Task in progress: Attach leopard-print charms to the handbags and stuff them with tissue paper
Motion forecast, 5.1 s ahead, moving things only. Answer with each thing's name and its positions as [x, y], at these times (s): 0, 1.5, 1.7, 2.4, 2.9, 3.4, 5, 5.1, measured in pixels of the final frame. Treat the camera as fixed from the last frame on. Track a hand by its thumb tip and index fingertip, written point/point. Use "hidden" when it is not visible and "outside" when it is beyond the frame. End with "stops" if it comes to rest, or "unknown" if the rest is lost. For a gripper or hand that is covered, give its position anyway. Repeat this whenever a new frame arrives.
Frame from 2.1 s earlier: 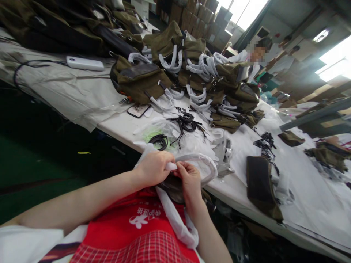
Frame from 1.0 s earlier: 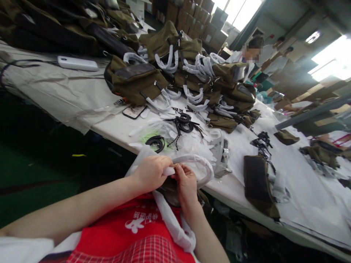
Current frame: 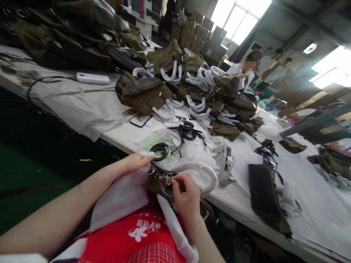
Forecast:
olive handbag with white-wrapped handles: [167, 190] [174, 198] [173, 195] [169, 193] [171, 189] [173, 189] [184, 180] [174, 180]
white tissue paper sheet: [121, 196] [121, 189] [122, 201] [118, 210] [124, 185] [127, 202] hidden [150, 186]
left hand: [155, 157]/[146, 166] [160, 184]/[157, 190] [166, 194]/[165, 191] [153, 178]/[156, 180] [150, 155]/[148, 148] [161, 168]/[159, 167] unknown
right hand: [175, 182]/[174, 179] [171, 206]/[171, 203] [165, 207]/[164, 202] [171, 201]/[168, 201] [179, 193]/[179, 190] [189, 177]/[185, 177] [206, 164]/[203, 166] [200, 164]/[197, 166]

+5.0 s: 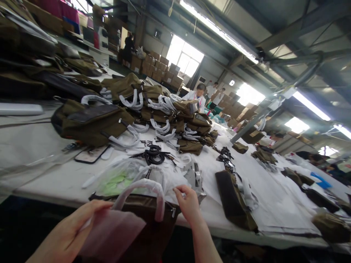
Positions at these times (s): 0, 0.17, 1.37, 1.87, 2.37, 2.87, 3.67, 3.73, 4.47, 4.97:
olive handbag with white-wrapped handles: [147, 223] [134, 229] stops
white tissue paper sheet: hidden [103, 251] hidden outside outside outside outside outside outside outside
leopard-print charm with metal ring: hidden hidden [164, 155] [175, 155] [143, 256] [138, 248] [135, 251] [135, 251] [147, 247] [147, 259]
right hand: [175, 190]/[173, 193] [170, 191]/[167, 194] [167, 157]/[169, 157] [184, 155]/[185, 155] [150, 231]/[152, 232] [140, 240]/[140, 239] [140, 237]/[138, 236] [140, 236]/[138, 235] [147, 235]/[143, 239] [156, 230]/[151, 243]

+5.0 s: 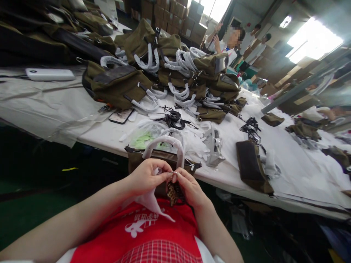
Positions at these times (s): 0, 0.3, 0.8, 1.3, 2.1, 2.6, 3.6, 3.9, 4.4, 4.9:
white tissue paper sheet: [150, 202] [153, 203] [162, 191] [168, 188] [166, 187] [170, 189] [151, 204] [154, 207] [152, 202] [144, 198]
leopard-print charm with metal ring: [172, 191] [182, 194] [187, 186] [184, 169] [181, 172] [183, 169] [179, 176] stops
left hand: [171, 175]/[172, 178] [173, 178]/[175, 182] [183, 168]/[181, 165] [183, 161]/[178, 161] [184, 164]/[180, 166] [185, 163]/[183, 166] [172, 181]/[176, 176] [174, 182]/[175, 177] [170, 174]/[170, 175] [164, 170]/[162, 170]
right hand: [178, 174]/[174, 182] [179, 179]/[177, 187] [189, 177]/[188, 183] [184, 170]/[183, 173] [178, 172]/[178, 174] [181, 170]/[177, 170] [177, 181]/[182, 170] [182, 178]/[183, 169] [181, 178]/[181, 175] [210, 172]/[210, 167]

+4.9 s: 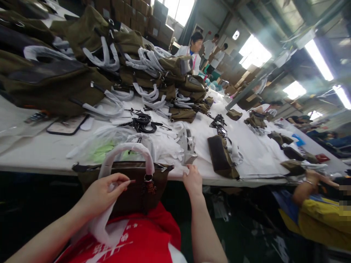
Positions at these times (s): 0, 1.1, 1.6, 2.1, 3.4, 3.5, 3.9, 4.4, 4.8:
white tissue paper sheet: [104, 225] [117, 239] [112, 239] [117, 237] [119, 215] [119, 215] [116, 215] stops
leopard-print charm with metal ring: [150, 186] [151, 188] [148, 191] [147, 195] [154, 187] [150, 185] [147, 186] [146, 191] [145, 189]
thin plastic loop fastener: [185, 169] [204, 175] [166, 185] [140, 202] [152, 189] [152, 188] [146, 195] [154, 182] [152, 183]
left hand: [131, 183]/[129, 184] [141, 195]/[146, 184] [131, 201]/[134, 205] [138, 205]/[135, 217] [145, 182]/[145, 185] [146, 181]/[145, 184] [146, 185]/[145, 188] [143, 193]/[145, 191] [144, 191]/[144, 190]
right hand: [185, 172]/[185, 166] [210, 173]/[209, 173] [177, 179]/[175, 181] [142, 205]/[137, 204] [159, 187]/[156, 190] [161, 189]/[156, 188] [154, 196]/[149, 198] [162, 184]/[156, 184] [159, 185]/[156, 188]

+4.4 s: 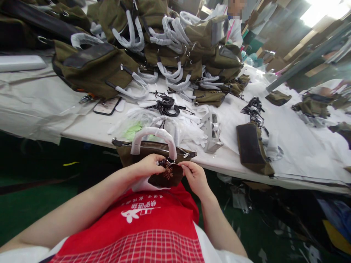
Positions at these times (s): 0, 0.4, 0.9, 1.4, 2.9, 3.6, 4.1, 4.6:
thin plastic loop fastener: [175, 164] [174, 165] [172, 167] [169, 167] [168, 165] [166, 166] [166, 166] hidden
left hand: [166, 172]/[167, 170] [167, 170]/[167, 170] [166, 172]/[165, 172] [167, 167]/[166, 173] [166, 165]/[168, 167] [167, 166]/[164, 169] [167, 168]/[164, 171] [164, 170]/[163, 176]
right hand: [183, 167]/[178, 166] [181, 167]/[177, 169] [178, 167]/[175, 170] [176, 168]/[172, 168] [175, 166]/[171, 167] [173, 168]/[168, 169] [171, 167]/[168, 169] [167, 169]/[167, 166]

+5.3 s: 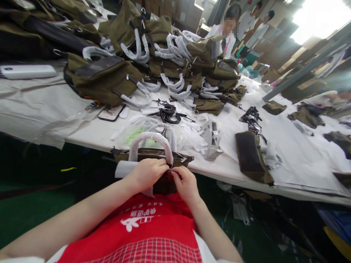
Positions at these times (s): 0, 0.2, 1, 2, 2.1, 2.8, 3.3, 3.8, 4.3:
white tissue paper sheet: [132, 175] [132, 175] [140, 197] [155, 192] [154, 193] [154, 194] [159, 186] [153, 194] [158, 194]
leopard-print charm with metal ring: [170, 175] [170, 176] [167, 183] [176, 176] [175, 176] [171, 173] [170, 171] [170, 172] [173, 172]
left hand: [165, 171]/[166, 173] [166, 171]/[167, 174] [158, 176]/[159, 180] [174, 175]/[177, 175] [172, 176]/[176, 175] [170, 175]/[173, 174] [168, 160]/[169, 162] [167, 167]/[170, 162] [172, 168]/[174, 169]
right hand: [174, 172]/[170, 173] [173, 173]/[169, 174] [172, 177]/[163, 173] [182, 179]/[180, 182] [179, 179]/[177, 183] [176, 176]/[174, 179] [177, 172]/[176, 166] [175, 171]/[175, 171] [178, 167]/[177, 172]

